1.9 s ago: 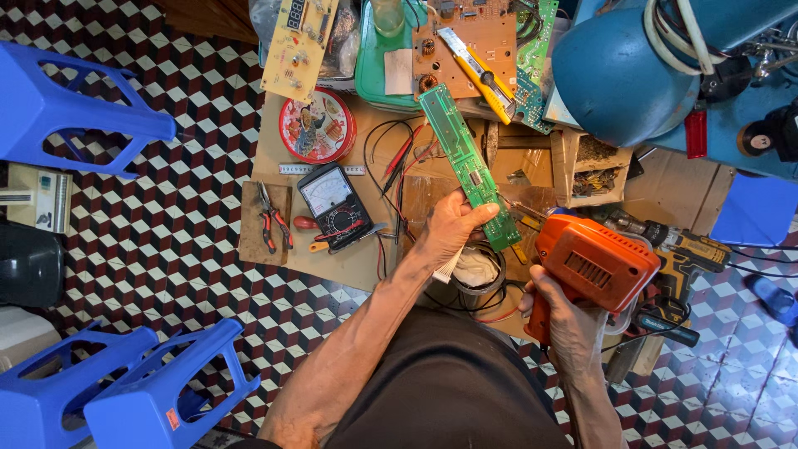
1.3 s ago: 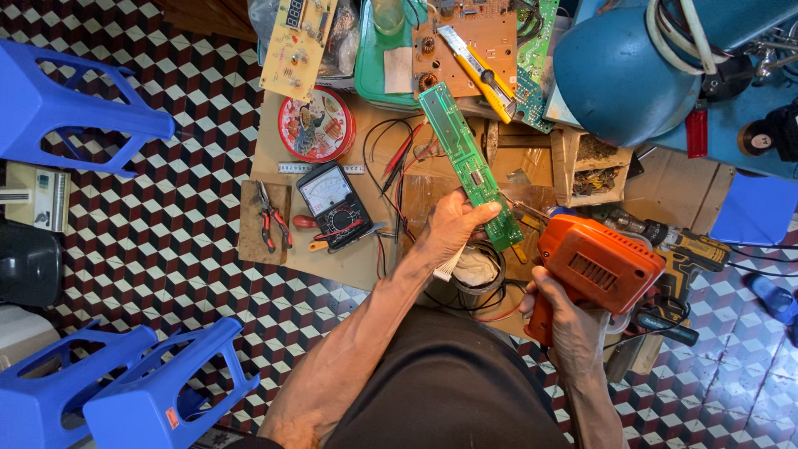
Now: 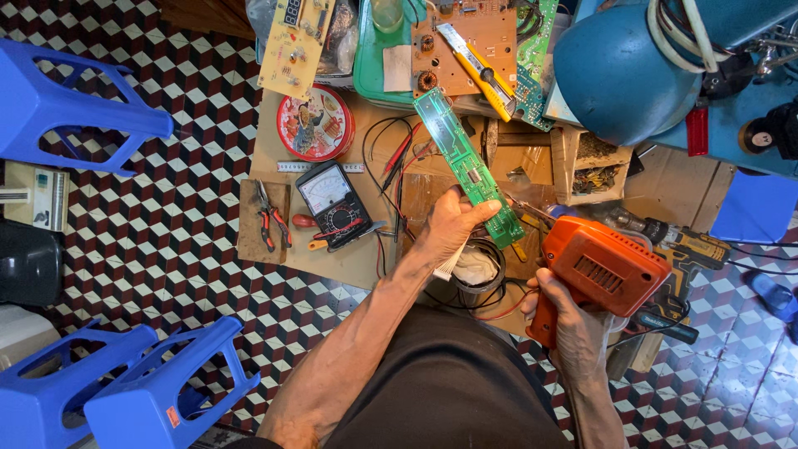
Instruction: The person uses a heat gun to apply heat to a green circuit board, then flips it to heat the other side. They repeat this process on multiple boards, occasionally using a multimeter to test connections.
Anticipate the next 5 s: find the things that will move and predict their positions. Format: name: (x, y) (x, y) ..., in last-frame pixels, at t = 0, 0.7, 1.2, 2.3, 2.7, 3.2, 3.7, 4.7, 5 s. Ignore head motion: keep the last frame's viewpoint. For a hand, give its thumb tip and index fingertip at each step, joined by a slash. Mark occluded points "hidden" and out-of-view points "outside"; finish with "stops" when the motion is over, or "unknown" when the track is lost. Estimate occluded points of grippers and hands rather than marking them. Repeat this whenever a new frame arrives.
long narrow green and orange circuit board: (469, 168) (463, 139) (458, 83) outside outside outside outside outside outside
orange soldering gun: (595, 269) (578, 240) (571, 175) (579, 22) outside outside outside outside outside
left hand: (492, 203)/(489, 189) (484, 182)/(482, 171) (473, 127)/(476, 120) (473, 8)/(477, 9) outside outside outside outside outside
right hand: (544, 277)/(546, 267) (530, 247)/(533, 242) (522, 184)/(528, 181) (522, 40)/(524, 51) (495, 10)/(499, 21) outside outside outside outside

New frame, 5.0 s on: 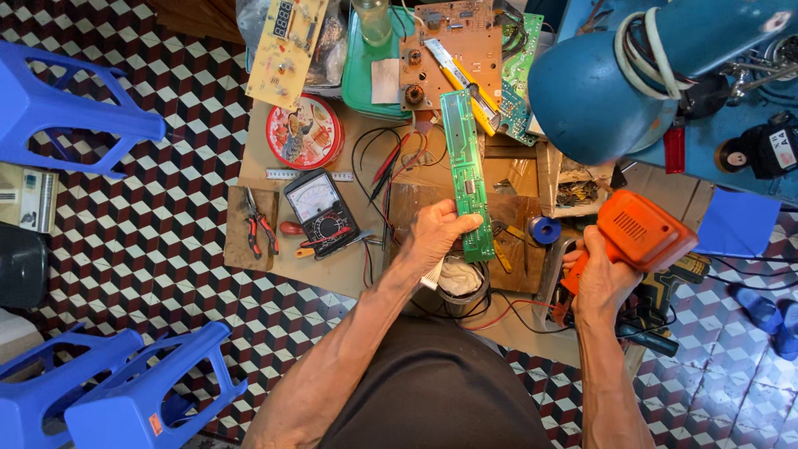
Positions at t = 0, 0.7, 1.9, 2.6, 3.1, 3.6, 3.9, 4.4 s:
long narrow green and orange circuit board: (466, 176) (490, 222) (487, 244) (499, 258) (497, 264) (498, 267) (493, 277) (478, 280)
orange soldering gun: (636, 234) (647, 329) (590, 362) (603, 376) (600, 380) (599, 386) (592, 397) (596, 407)
left hand: (474, 218)/(475, 210) (499, 266)/(501, 255) (495, 290)/(495, 276) (506, 305)/(506, 293) (501, 309)/(502, 300) (504, 313)/(505, 303) (499, 321)/(500, 310) (492, 324)/(488, 305)
right hand: (589, 228)/(597, 226) (592, 323)/(599, 308) (545, 367)/(550, 354) (555, 381)/(558, 368) (552, 386)/(554, 373) (553, 394)/(555, 383) (547, 401)/(550, 388) (554, 411)/(557, 392)

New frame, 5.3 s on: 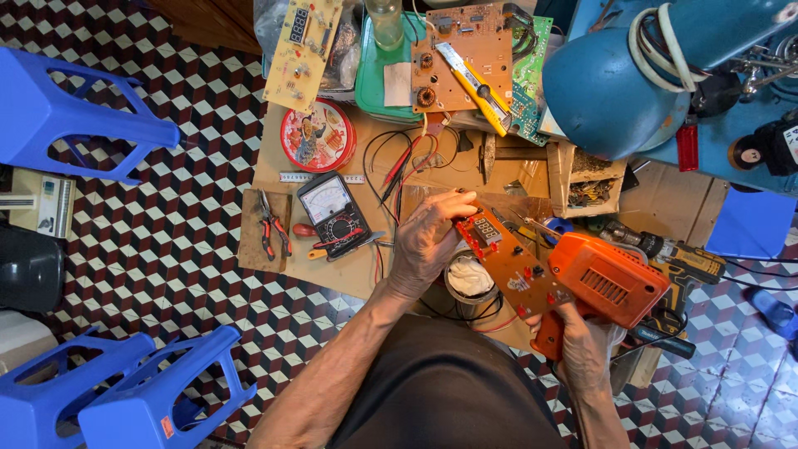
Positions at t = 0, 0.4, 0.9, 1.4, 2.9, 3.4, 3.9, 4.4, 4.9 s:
long narrow green and orange circuit board: (512, 266) (524, 274) (535, 271) (505, 182) (538, 269) (509, 255) (509, 274) (516, 272) (486, 249)
orange soldering gun: (598, 282) (603, 283) (610, 283) (618, 296) (634, 304) (620, 313) (633, 321) (643, 316) (701, 257)
left hand: (463, 225)/(470, 207) (470, 226)/(477, 209) (477, 225)/(485, 208) (477, 224)/(472, 214) (497, 274)/(492, 233) (501, 233)/(506, 231) (514, 249)/(510, 247) (526, 243)/(524, 248) (480, 212)/(496, 216)
right hand: (557, 296)/(560, 284) (554, 301)/(561, 291) (559, 302)/(554, 293) (565, 299)/(567, 290) (587, 300)/(594, 277) (597, 303)/(571, 288) (579, 324)/(581, 311) (586, 314)/(584, 307) (655, 242)/(649, 241)

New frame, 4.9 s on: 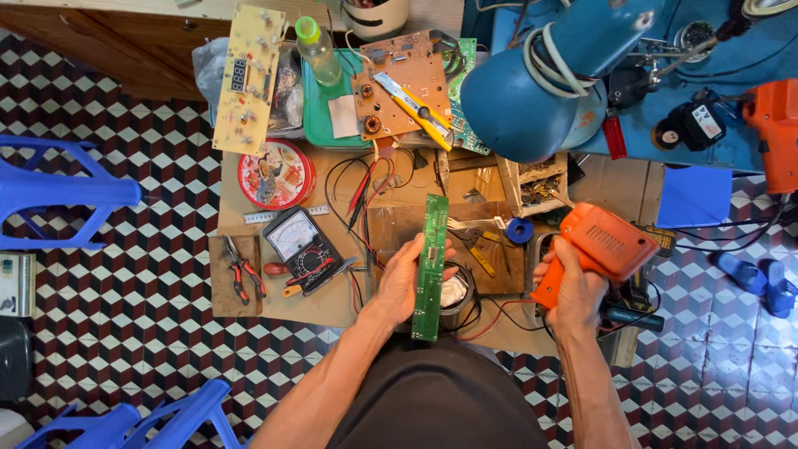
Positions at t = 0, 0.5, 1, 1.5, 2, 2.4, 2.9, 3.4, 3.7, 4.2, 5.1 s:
long narrow green and orange circuit board: (430, 267) (420, 259) (431, 233) (448, 221) stops
orange soldering gun: (597, 247) (581, 199) (615, 243) (546, 278) (540, 264) (539, 262) (544, 257) (547, 262) (547, 263) (548, 265) (574, 286)
left hand: (418, 236)/(435, 236) (403, 227)/(422, 229) (418, 202)/(433, 204) (428, 192)/(454, 192) (429, 192)/(455, 197) (428, 190)/(456, 194) (431, 188)/(457, 190) (429, 189)/(454, 191) (430, 191)/(454, 194) (432, 196)/(455, 196) (430, 196)/(449, 194)
right hand: (561, 240)/(559, 239) (547, 201)/(549, 202) (572, 240)/(575, 232) (499, 287)/(498, 277) (494, 277)/(498, 264) (494, 277)/(499, 262) (499, 272)/(502, 257) (501, 278)/(505, 263) (501, 278)/(505, 262) (502, 280)/(505, 265) (526, 295)/(526, 281)

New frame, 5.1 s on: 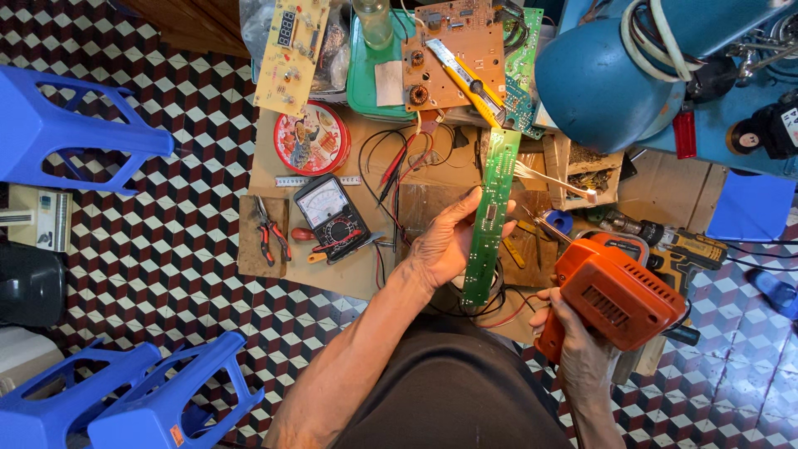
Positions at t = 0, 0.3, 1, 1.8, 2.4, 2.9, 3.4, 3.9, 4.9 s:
long narrow green and orange circuit board: (491, 217) (491, 219) (494, 250) (497, 261) (576, 291) (645, 297) (658, 292) (616, 298) (482, 205)
orange soldering gun: (607, 296) (614, 305) (635, 276) (624, 273) (710, 348) (787, 357) outside (768, 339) (637, 342)
left hand: (475, 192)/(493, 191) (478, 199)/(486, 194) (514, 268)/(516, 244) (502, 259)/(501, 250) (625, 208)/(618, 200) (736, 115)/(729, 107) (739, 97)/(749, 95) (581, 315)/(601, 270) (469, 223)/(481, 214)
right hand: (557, 298)/(557, 284) (566, 303)/(568, 290) (585, 266)/(590, 255) (568, 269)/(577, 257) (653, 329)/(661, 319) (722, 337)/(724, 327) (743, 334)/(741, 327) (708, 328)/(708, 314) (575, 323)/(596, 314)

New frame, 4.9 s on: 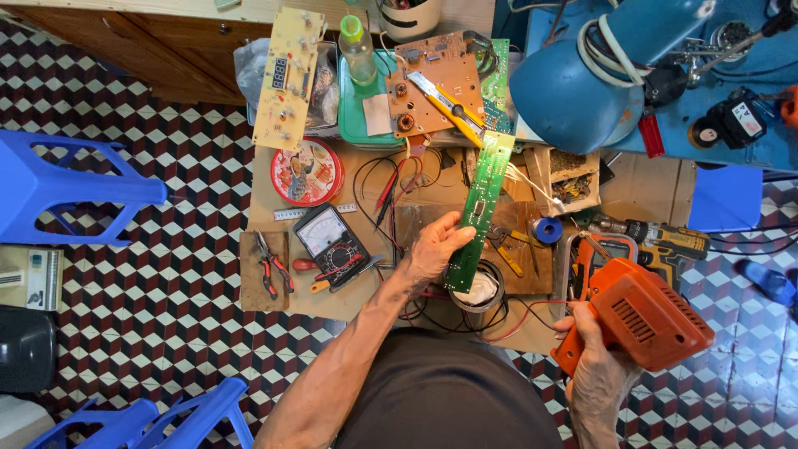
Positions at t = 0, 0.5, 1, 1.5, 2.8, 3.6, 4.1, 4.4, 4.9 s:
long narrow green and orange circuit board: (480, 212) (470, 209) (480, 200) (485, 187) (480, 193) (488, 195) stops
left hand: (470, 230)/(480, 221) (461, 219)/(468, 195) (478, 196)/(485, 179) (487, 205)/(482, 172) (485, 211)/(477, 171) (493, 212)/(486, 172) stops
right hand: (579, 308)/(597, 298) (582, 297)/(589, 289) (598, 305)/(604, 297) (592, 306)/(600, 294) (586, 308)/(593, 296) stops

